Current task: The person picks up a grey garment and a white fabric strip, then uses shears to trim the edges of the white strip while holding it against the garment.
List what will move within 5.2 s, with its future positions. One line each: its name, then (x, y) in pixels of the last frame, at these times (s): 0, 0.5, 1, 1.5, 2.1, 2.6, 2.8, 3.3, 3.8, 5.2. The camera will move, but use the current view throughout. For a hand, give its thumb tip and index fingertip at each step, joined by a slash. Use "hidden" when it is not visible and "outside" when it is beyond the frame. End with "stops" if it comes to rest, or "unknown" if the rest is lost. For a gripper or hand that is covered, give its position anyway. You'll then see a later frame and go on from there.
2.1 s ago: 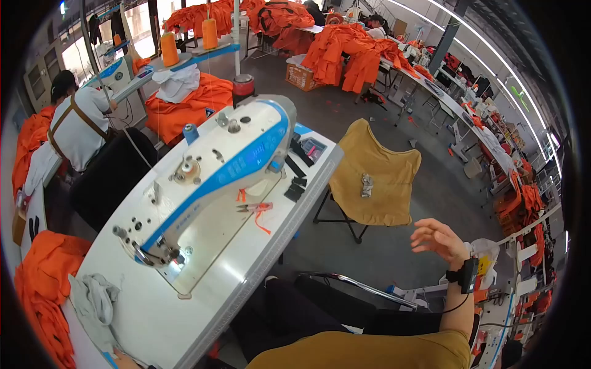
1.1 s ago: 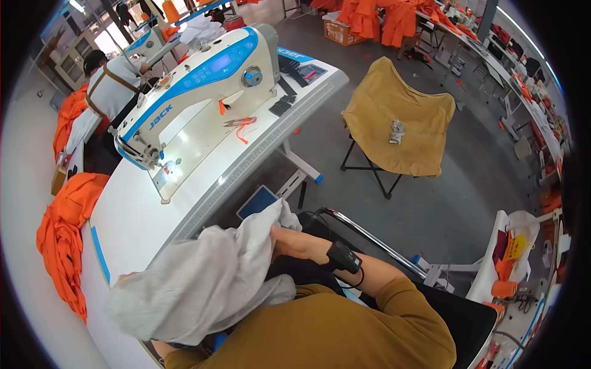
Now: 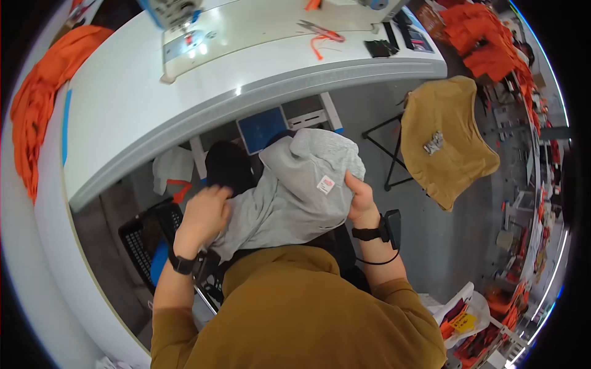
grey garment with white strip: (291, 194) (261, 221) (241, 220) (254, 217) (257, 219) (255, 215) (254, 217) (246, 202) (262, 211) (247, 223)
thread snips with orange ribbon: (322, 31) (322, 31) (322, 31) (322, 31) (322, 31) (322, 31) (322, 31) (322, 31) (317, 31) (315, 199)
left hand: (225, 208)/(227, 194) (271, 222)/(274, 216) (259, 215)/(256, 213) (251, 240)/(270, 221) (249, 235)/(244, 232) (227, 234)/(230, 228) (241, 230)/(234, 230) (286, 203)/(285, 186) (260, 196)/(267, 201) (263, 207)/(263, 213)
right hand: (345, 172)/(326, 160) (317, 221)/(317, 215) (290, 231)/(289, 226) (403, 158)/(396, 150) (304, 212)/(308, 205) (321, 228)/(327, 224) (302, 203)/(302, 195) (291, 198)/(287, 191) (320, 43)/(322, 36) (285, 213)/(289, 206)

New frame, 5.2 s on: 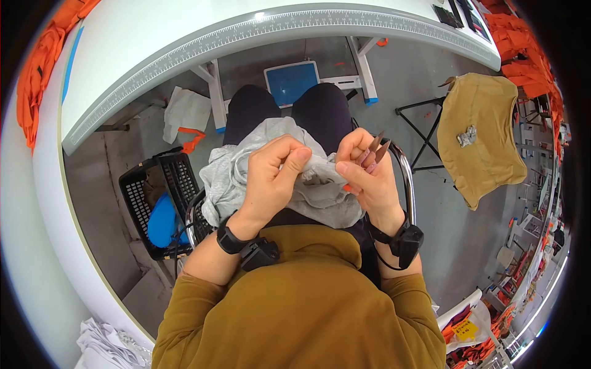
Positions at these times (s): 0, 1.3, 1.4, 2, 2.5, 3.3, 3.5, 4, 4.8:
grey garment with white strip: (282, 171) (267, 170) (266, 168) (269, 167) stops
thread snips with orange ribbon: (373, 155) (369, 166) (360, 189) (361, 171) (378, 130) (361, 146) (361, 143) (369, 129) (347, 170)
left hand: (308, 151)/(305, 160) (304, 172)/(313, 154) (295, 158)/(305, 152) (302, 156)/(304, 144) (315, 158)/(319, 153) (320, 154)/(316, 157) (311, 148)/(321, 163) (306, 137)/(310, 154) (325, 149)/(318, 152)
right hand: (339, 163)/(346, 155) (347, 164)/(348, 157) (344, 175)/(343, 172) (343, 164)/(350, 159) (361, 128)/(367, 122) (327, 165)/(338, 154) (329, 164)/(344, 151) (361, 141)/(360, 131) (363, 159)/(333, 176)

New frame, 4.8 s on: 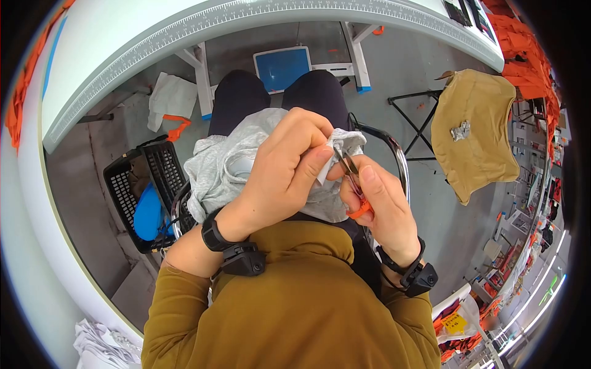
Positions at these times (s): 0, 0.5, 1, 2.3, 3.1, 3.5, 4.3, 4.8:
grey garment with white strip: (263, 164) (261, 162) (259, 161) (266, 154) (346, 180) (362, 139) (361, 196) (336, 231)
thread snips with orange ribbon: (351, 173) (350, 171) (351, 166) (369, 150) (367, 115) (375, 104) (392, 174) (394, 214)
right hand: (370, 162)/(334, 178) (369, 160)/(332, 177) (370, 160)/(336, 175) (341, 152)/(353, 156) (360, 123)/(368, 121) (366, 102)/(370, 124) (382, 177)/(395, 185) (387, 213)/(395, 217)

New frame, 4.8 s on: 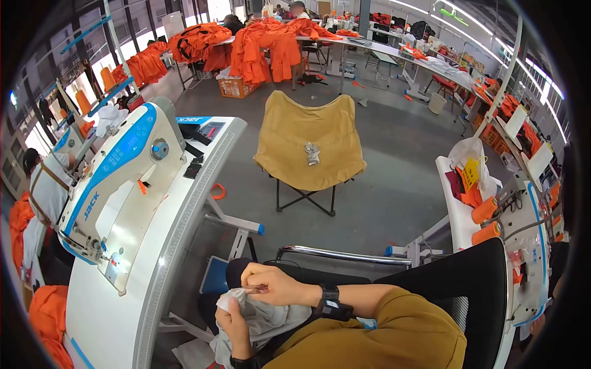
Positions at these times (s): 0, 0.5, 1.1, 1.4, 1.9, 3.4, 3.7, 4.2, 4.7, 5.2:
grey garment with white strip: (260, 320) (264, 322) (256, 317) (251, 322) (254, 317) (234, 303) (216, 314) (213, 320) (214, 322) (221, 321)
thread snips with orange ribbon: (256, 291) (252, 302) (249, 301) (248, 306) (244, 297) (239, 276) (233, 289) (232, 290) (234, 292) (245, 283)
left hand: (235, 299)/(239, 295) (245, 296)/(251, 297) (244, 297)/(245, 298) (239, 300)/(243, 307) (238, 297)/(236, 297) (216, 285)/(215, 277) (216, 288)/(216, 283) (220, 290)/(220, 287) (225, 292)/(220, 292) (224, 294)/(223, 292)
right hand: (252, 294)/(259, 290) (256, 302)/(247, 296) (253, 307)/(255, 300) (254, 311)/(260, 302) (244, 301)/(244, 294) (233, 267)/(232, 270) (233, 279)/(234, 298) (232, 281)/(234, 300) (233, 281)/(236, 300) (237, 292)/(234, 284)

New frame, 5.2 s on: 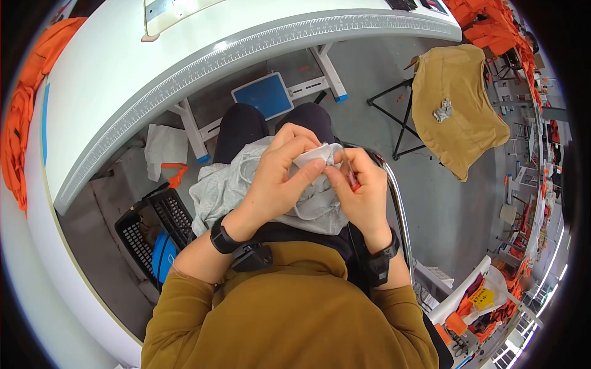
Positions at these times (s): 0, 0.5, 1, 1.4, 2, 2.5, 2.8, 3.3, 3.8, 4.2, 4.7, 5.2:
grey garment with white strip: (268, 187) (275, 191) (272, 195) (271, 194) (272, 193) (275, 194) (295, 190) (307, 204) (306, 207) stops
thread snips with orange ribbon: (351, 175) (364, 174) (346, 182) (348, 177) (341, 175) (342, 171) (361, 169) (339, 164) (326, 192) (336, 179) (324, 175) (322, 173)
left hand: (319, 165)/(318, 160) (306, 142)/(306, 147) (313, 147)/(302, 153) (316, 145)/(302, 154) (313, 143)/(297, 152) (317, 146)/(302, 150) (308, 137)/(305, 141) (316, 154)/(316, 146) (311, 145)/(303, 146) (315, 165)/(317, 159) (314, 161)/(308, 164) (311, 164)/(307, 158)
right hand: (326, 171)/(335, 160) (341, 176)/(353, 180) (331, 191)/(346, 175) (338, 182)/(348, 171) (337, 176)/(350, 171) (336, 174)/(350, 172) (330, 174)/(357, 161) (327, 164)/(338, 161) (319, 193)/(341, 192) (333, 183)/(346, 178) (327, 181)/(335, 170) (326, 178)/(336, 171)

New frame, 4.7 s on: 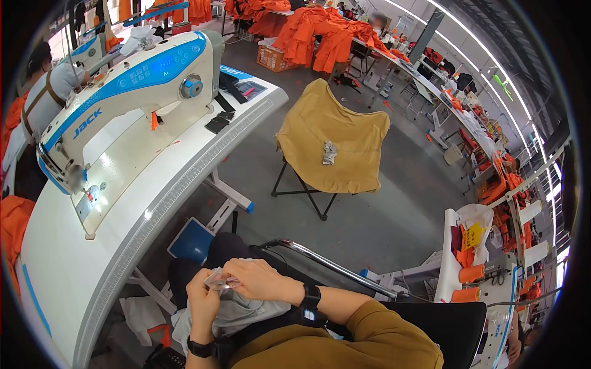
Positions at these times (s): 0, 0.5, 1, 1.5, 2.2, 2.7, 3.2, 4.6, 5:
thread snips with orange ribbon: (226, 283) (225, 283) (234, 295) (238, 287) (240, 278) (236, 282) (238, 283) (234, 281) (235, 270)
left hand: (220, 278)/(219, 282) (218, 281)/(214, 279) (224, 279)/(217, 288) (228, 293)/(228, 279) (228, 296)/(225, 291) (227, 290)/(225, 284) (228, 290)/(223, 284) (222, 287)/(221, 281) (230, 289)/(225, 282)
right hand: (232, 286)/(230, 277) (230, 284)/(232, 277) (233, 297)/(231, 294) (245, 286)/(241, 285) (236, 279)/(236, 274) (232, 287)/(233, 280) (236, 288)/(237, 280) (233, 287)/(234, 280) (236, 271)/(239, 265)

